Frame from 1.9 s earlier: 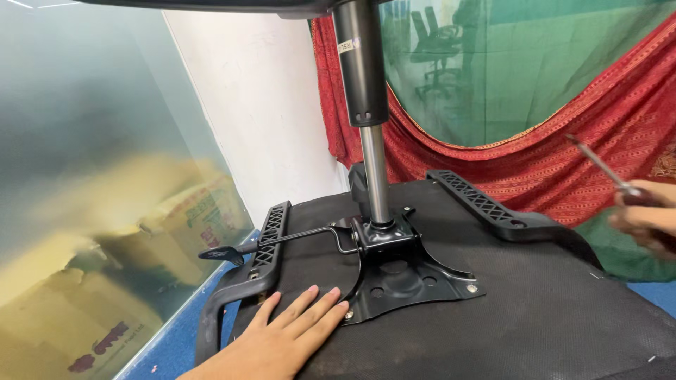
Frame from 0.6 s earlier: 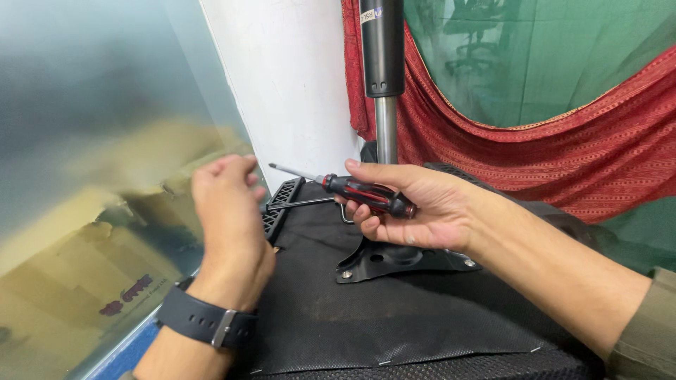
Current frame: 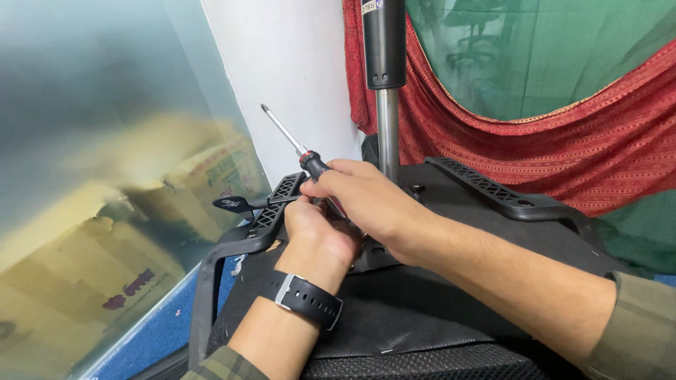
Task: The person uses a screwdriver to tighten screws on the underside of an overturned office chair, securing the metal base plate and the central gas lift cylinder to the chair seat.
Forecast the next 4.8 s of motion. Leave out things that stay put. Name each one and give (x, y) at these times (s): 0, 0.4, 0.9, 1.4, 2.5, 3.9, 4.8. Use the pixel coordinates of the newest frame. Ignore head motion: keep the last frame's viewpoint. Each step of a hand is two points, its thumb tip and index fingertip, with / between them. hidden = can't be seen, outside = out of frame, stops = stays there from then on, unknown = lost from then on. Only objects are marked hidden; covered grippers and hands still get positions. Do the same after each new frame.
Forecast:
red and black screwdriver: (313, 165) (323, 143) (393, 127) (403, 145) (348, 184) (330, 188) (332, 188)
left hand: (312, 191)/(330, 183) (329, 188)/(338, 182) (334, 219)/(320, 232) (342, 255)/(327, 262) (332, 265)/(326, 271) (346, 262)/(337, 262) (354, 260)/(332, 261)
right hand: (314, 186)/(309, 200) (327, 171)/(322, 176) (404, 121)/(408, 90) (398, 105)/(402, 73) (334, 164)/(340, 122) (305, 168)/(299, 126) (302, 182)/(297, 163)

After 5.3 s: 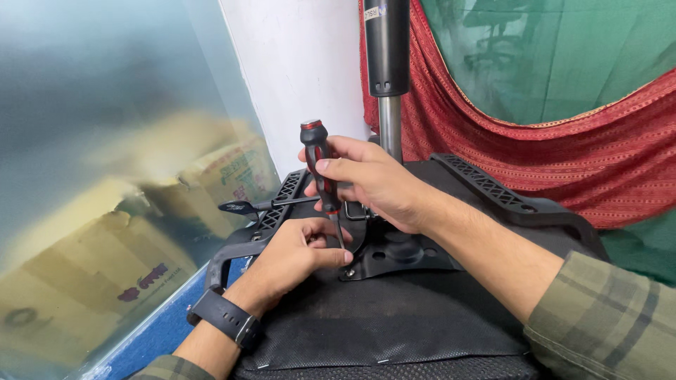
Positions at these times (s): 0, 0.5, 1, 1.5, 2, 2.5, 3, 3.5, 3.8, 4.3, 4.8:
left hand: (345, 259)/(348, 245) (327, 257)/(334, 254) (330, 271)/(337, 260) (342, 284)/(349, 269) (345, 278)/(351, 261) (349, 264)/(346, 263) (350, 257)/(345, 254) (353, 252)/(347, 254) (355, 255)/(342, 253) (351, 247)/(340, 247) (349, 242)/(343, 246)
right hand: (318, 163)/(303, 160) (311, 186)/(299, 167) (319, 193)/(309, 159) (331, 179)/(321, 155) (324, 187)/(307, 171) (329, 181)/(318, 170) (328, 194)/(319, 174) (324, 195)/(315, 179) (330, 188)/(313, 175) (328, 196)/(316, 173) (324, 204)/(316, 181)

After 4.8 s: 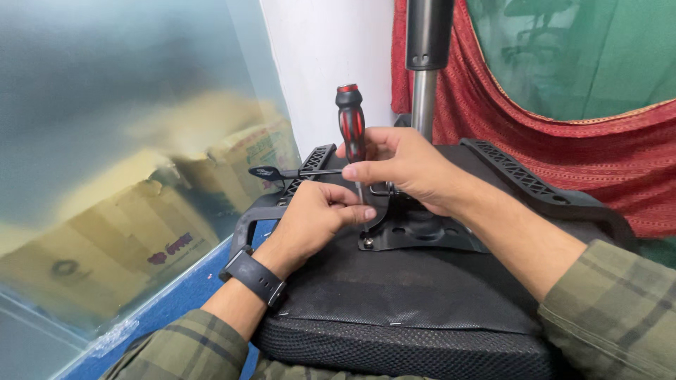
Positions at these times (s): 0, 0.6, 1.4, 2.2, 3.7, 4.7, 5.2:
red and black screwdriver: (357, 160) (358, 159) (347, 163) (360, 160) (364, 160) (379, 147) (390, 140)
left hand: (370, 215)/(364, 219) (367, 221)/(362, 221) (370, 213)/(359, 219) (368, 216)/(367, 216) (376, 232)/(365, 228) (376, 239)/(362, 239) (390, 243)/(353, 236)
right hand: (349, 173)/(342, 152) (351, 168)/(344, 143) (353, 157)/(336, 141) (354, 162)/(342, 141) (351, 167)/(341, 145) (375, 135)/(362, 123) (386, 127)/(374, 116)

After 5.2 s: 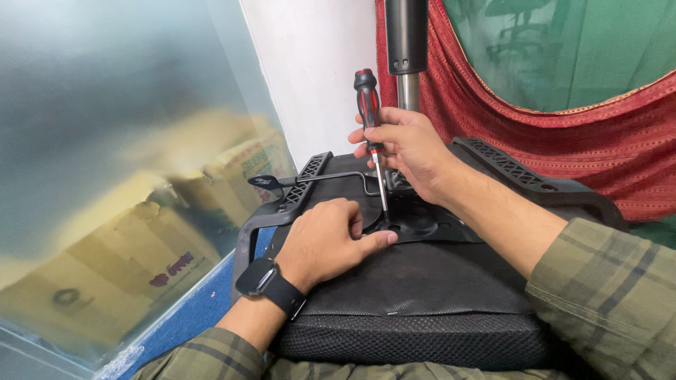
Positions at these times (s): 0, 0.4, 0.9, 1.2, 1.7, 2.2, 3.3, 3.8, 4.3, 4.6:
left hand: (383, 242)/(347, 239) (373, 236)/(357, 235) (373, 226)/(347, 242) (362, 244)/(356, 235) (373, 224)/(348, 241) (363, 240)/(357, 230) (367, 215)/(344, 235) (373, 225)/(349, 237) (371, 230)/(357, 220) (370, 236)/(372, 221)
right hand: (368, 130)/(356, 121) (370, 133)/(356, 125) (372, 136)/(357, 126) (373, 138)/(357, 128) (374, 142)/(356, 129) (376, 143)/(358, 128) (377, 144)/(360, 130) (376, 145)/(358, 130) stops

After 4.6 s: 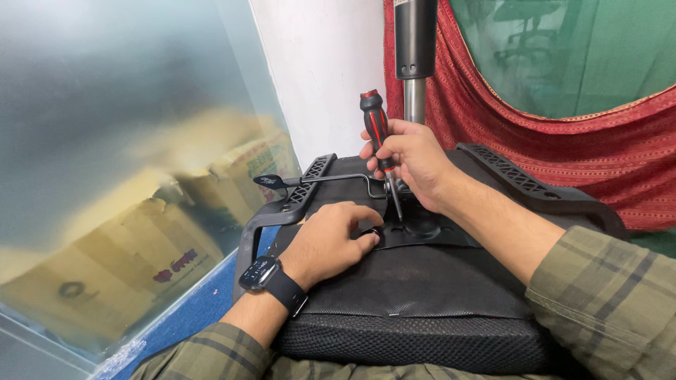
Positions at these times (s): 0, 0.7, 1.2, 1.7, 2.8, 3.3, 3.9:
red and black screwdriver: (384, 157) (409, 135) (448, 122) (478, 110) (471, 149) (483, 148) (472, 156)
silver screw: (373, 231) (333, 219) (381, 198) hidden hidden hidden hidden
left hand: (375, 239)/(377, 225) (355, 193)/(341, 211) (392, 184)/(402, 185) (459, 201)/(463, 199) (452, 216)/(449, 214) (460, 221)/(468, 212) (442, 220)/(458, 217)
right hand: (381, 152)/(365, 137) (391, 123)/(387, 121) (441, 52)/(421, 86) (483, 23)/(464, 71) (452, 102)/(450, 98) (490, 102)/(471, 94) (456, 141)/(460, 118)

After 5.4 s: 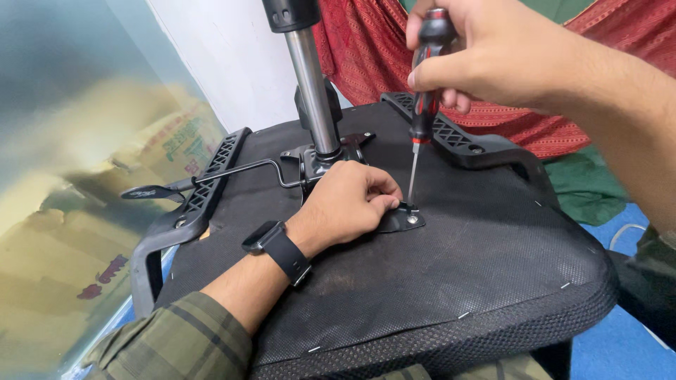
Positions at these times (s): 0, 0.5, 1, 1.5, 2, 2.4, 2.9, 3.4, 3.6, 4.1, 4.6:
red and black screwdriver: (424, 114) (420, 121) (424, 121) (418, 124) (419, 125) (414, 131) (419, 135) (410, 134) (413, 132) (401, 126) (408, 122)
left hand: (391, 202)/(394, 199) (390, 202)/(393, 200) (390, 202)/(393, 201) (391, 202)/(394, 201) (391, 202)/(394, 201) (389, 202)/(394, 201) (390, 204)/(396, 199) (397, 206)/(410, 196) (405, 208)/(417, 202) (405, 206)/(408, 203) (411, 209)/(405, 202)
right hand: (419, 80)/(421, 49) (413, 93)/(415, 59) (417, 93)/(417, 58) (409, 97)/(412, 62) (405, 94)/(412, 62) (390, 101)/(417, 80) (402, 119)/(406, 101) (384, 95)/(402, 83) (401, 103)/(396, 93) (393, 96)/(379, 69) (396, 87)/(370, 41)

